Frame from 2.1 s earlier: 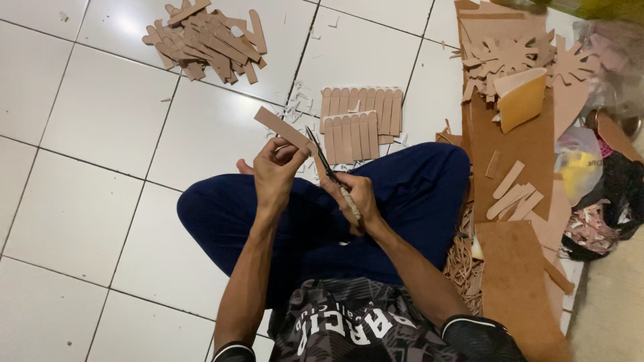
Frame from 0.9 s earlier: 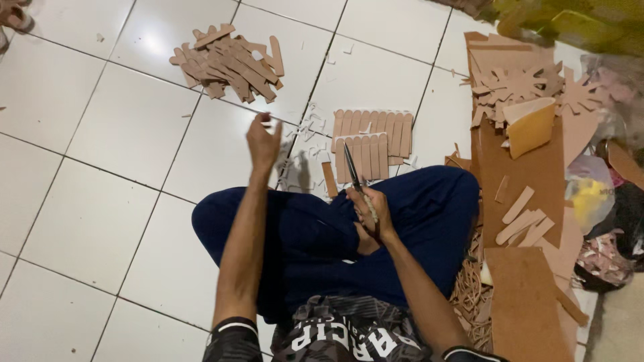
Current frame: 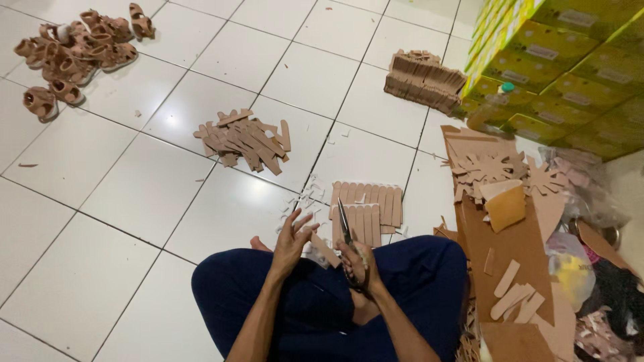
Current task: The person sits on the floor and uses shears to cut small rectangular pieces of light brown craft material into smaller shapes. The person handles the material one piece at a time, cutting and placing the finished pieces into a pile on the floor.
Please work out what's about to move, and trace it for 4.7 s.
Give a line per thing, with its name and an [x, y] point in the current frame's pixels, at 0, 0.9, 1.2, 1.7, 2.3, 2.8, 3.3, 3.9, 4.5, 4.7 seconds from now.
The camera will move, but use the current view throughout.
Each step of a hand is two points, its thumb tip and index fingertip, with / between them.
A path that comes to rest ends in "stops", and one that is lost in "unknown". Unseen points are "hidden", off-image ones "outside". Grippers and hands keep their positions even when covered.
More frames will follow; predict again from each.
metal shears: [349, 242] [337, 241] [335, 243] [339, 241] [339, 242] [339, 239] stops
left hand: [310, 226]/[302, 206] [323, 223]/[326, 222] [322, 222]/[326, 222] [328, 227]/[327, 224] [324, 227]/[324, 219] [323, 222]/[321, 214] [323, 218]/[321, 212] stops
right hand: [339, 244]/[340, 255] [326, 245]/[326, 252] [323, 247]/[325, 253] [327, 247]/[333, 257] [328, 245]/[332, 254] [328, 243]/[333, 253] [331, 240]/[333, 248] stops

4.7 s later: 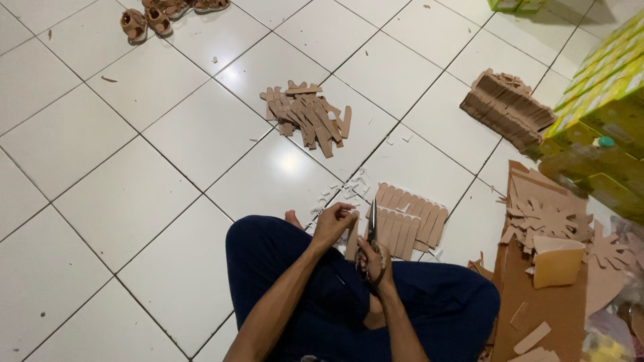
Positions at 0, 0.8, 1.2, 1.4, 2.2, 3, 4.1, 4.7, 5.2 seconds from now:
metal shears: [371, 241] [368, 247] [373, 250] [369, 256] [366, 253] [373, 259] [381, 252] stops
light brown strip: [352, 237] [351, 242] [356, 258] [329, 258] [330, 221] [342, 196] [331, 228] [303, 212] hidden
left hand: [358, 211]/[356, 206] [353, 217]/[351, 211] [364, 231]/[363, 221] [355, 233]/[356, 224] [359, 234]/[353, 215] [343, 221]/[341, 207] [322, 208]/[320, 200] [317, 186]/[309, 177] [372, 221]/[369, 209]
right hand: [360, 238]/[359, 250] [361, 252]/[358, 249] [363, 253]/[363, 248] [363, 261]/[362, 263] [360, 258]/[354, 260] [356, 267]/[370, 259] [373, 250]/[368, 257] [391, 252]/[373, 256] [382, 253]/[368, 257]

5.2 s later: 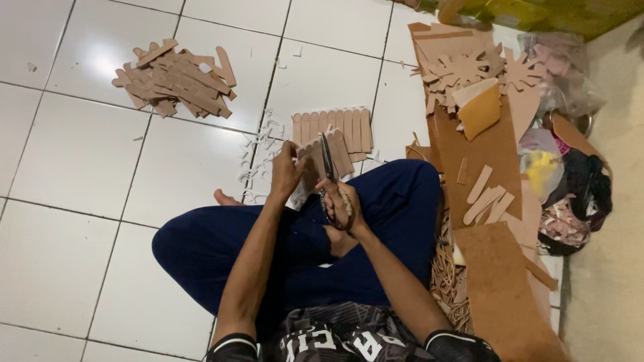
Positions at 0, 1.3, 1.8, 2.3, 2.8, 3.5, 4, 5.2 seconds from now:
metal shears: [331, 179] [333, 185] [317, 202] [322, 190] [318, 184] [314, 185] [313, 190] [336, 186]
sheet of joined light brown strips: [326, 158] [305, 178] [310, 173] [315, 174] stops
light brown strip: hidden hidden [297, 186] [301, 192] [297, 203] [271, 187] [259, 155] [189, 85]
left hand: [308, 154]/[299, 145] [275, 161]/[276, 149] [280, 160]/[281, 155] [291, 164]/[291, 156] [300, 171]/[297, 163] [297, 170]/[295, 160] [289, 169]/[279, 156] [208, 90]/[180, 78]
right hand: [326, 182]/[318, 191] [322, 192]/[326, 194] [305, 206]/[306, 193] [313, 193]/[315, 199] [307, 192]/[308, 183] [303, 192]/[302, 188] [304, 197]/[312, 206] [329, 186]/[327, 200]

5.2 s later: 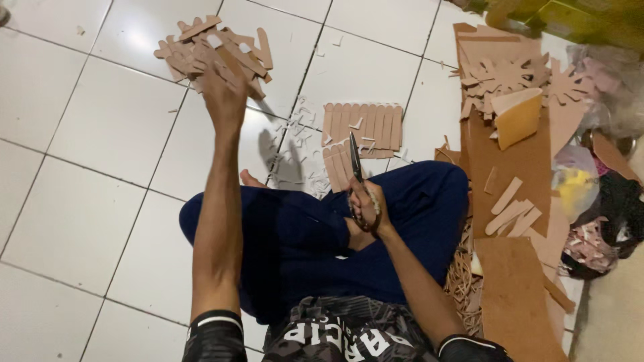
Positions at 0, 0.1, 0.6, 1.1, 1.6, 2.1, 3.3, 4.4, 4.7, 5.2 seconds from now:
metal shears: [359, 180] [359, 179] [348, 184] [343, 190] [347, 176] [342, 179] [335, 184] [355, 179] stops
light brown strip: hidden hidden hidden [332, 176] [324, 186] [319, 196] [295, 132] [236, 76] [248, 90] [248, 90]
left hand: [246, 70]/[221, 56] [295, 115]/[281, 99] [317, 143]/[314, 134] [317, 148]/[315, 137] [317, 155]/[314, 140] [322, 165]/[321, 156] [311, 157]/[304, 143] [273, 96]/[252, 84] [333, 163]/[322, 147] [322, 152]/[320, 141]
right hand: [352, 179]/[348, 193] [353, 178]/[347, 192] [339, 187]/[341, 194] [331, 193]/[329, 179] [335, 183]/[337, 185] [335, 186]/[335, 184] [327, 189]/[331, 198] [351, 177]/[342, 191] [351, 178]/[341, 189] [346, 183]/[337, 190]

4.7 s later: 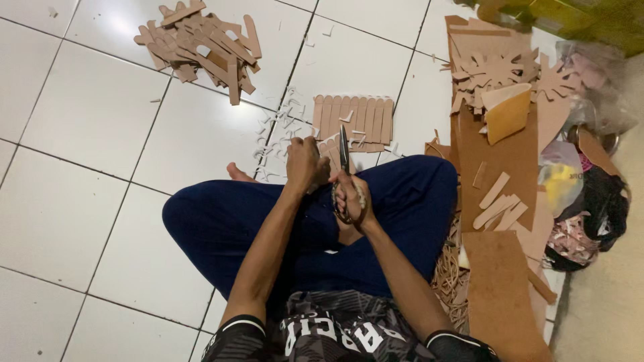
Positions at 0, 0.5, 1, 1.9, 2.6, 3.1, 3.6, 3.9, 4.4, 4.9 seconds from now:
metal shears: [345, 172] [344, 175] [333, 175] [330, 171] [326, 179] [348, 169] [349, 170] [344, 173] [342, 173] [324, 180]
sheet of joined light brown strips: [330, 156] [335, 160] [338, 157] [338, 157] [338, 157] [338, 157] [338, 157] [340, 155] [336, 156] [318, 146]
light brown strip: hidden [316, 166] [318, 190] [288, 166] [289, 121] [261, 129] [235, 69] stops
left hand: [324, 157]/[312, 140] [312, 145]/[310, 134] [318, 161]/[316, 152] [318, 156]/[312, 144] [299, 148]/[294, 133] [262, 110]/[247, 89] [321, 141]/[308, 126] [324, 146]/[315, 134] [330, 153]/[317, 140] [293, 129]/[292, 119]
right hand: [341, 172]/[331, 183] [335, 177]/[327, 184] [322, 182]/[326, 182] [322, 176]/[319, 177] [318, 185]/[323, 198] [342, 169]/[337, 184] [347, 170]/[335, 183] [339, 171]/[331, 183] [336, 173]/[329, 184] [319, 194]/[320, 187]

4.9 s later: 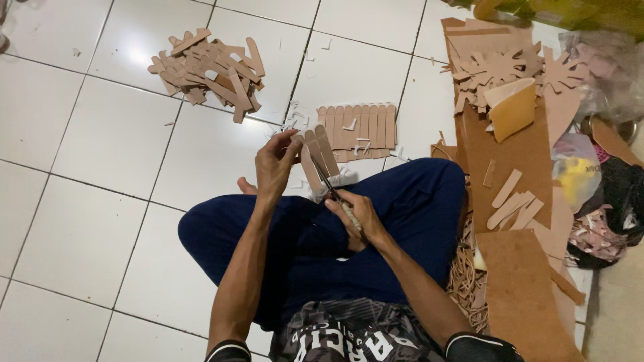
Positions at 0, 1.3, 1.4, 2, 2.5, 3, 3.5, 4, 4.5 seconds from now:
metal shears: [331, 189] [338, 183] [338, 186] [334, 181] [331, 188] [346, 183] [352, 180] [349, 182] [331, 194]
sheet of joined light brown strips: [321, 156] [330, 167] [330, 167] [330, 167] [330, 167] [330, 167] [330, 167] [330, 172] [315, 166]
light brown strip: [311, 169] [316, 197] [300, 195] [294, 176] [292, 137] [311, 153] [230, 92] hidden hidden
left hand: [298, 141]/[297, 131] [320, 170]/[318, 159] [314, 169]/[314, 156] [319, 167]/[316, 156] [306, 162]/[301, 149] [295, 166]/[292, 149] [243, 91]/[218, 87] [326, 153]/[319, 149] [298, 145]/[297, 138]
right hand: [328, 202]/[328, 195] [330, 191]/[330, 185] [331, 192]/[332, 192] [324, 187]/[325, 190] [323, 194]/[327, 202] [337, 184]/[339, 196] [346, 182]/[343, 195] [342, 185]/[337, 195] [327, 205]/[330, 194]

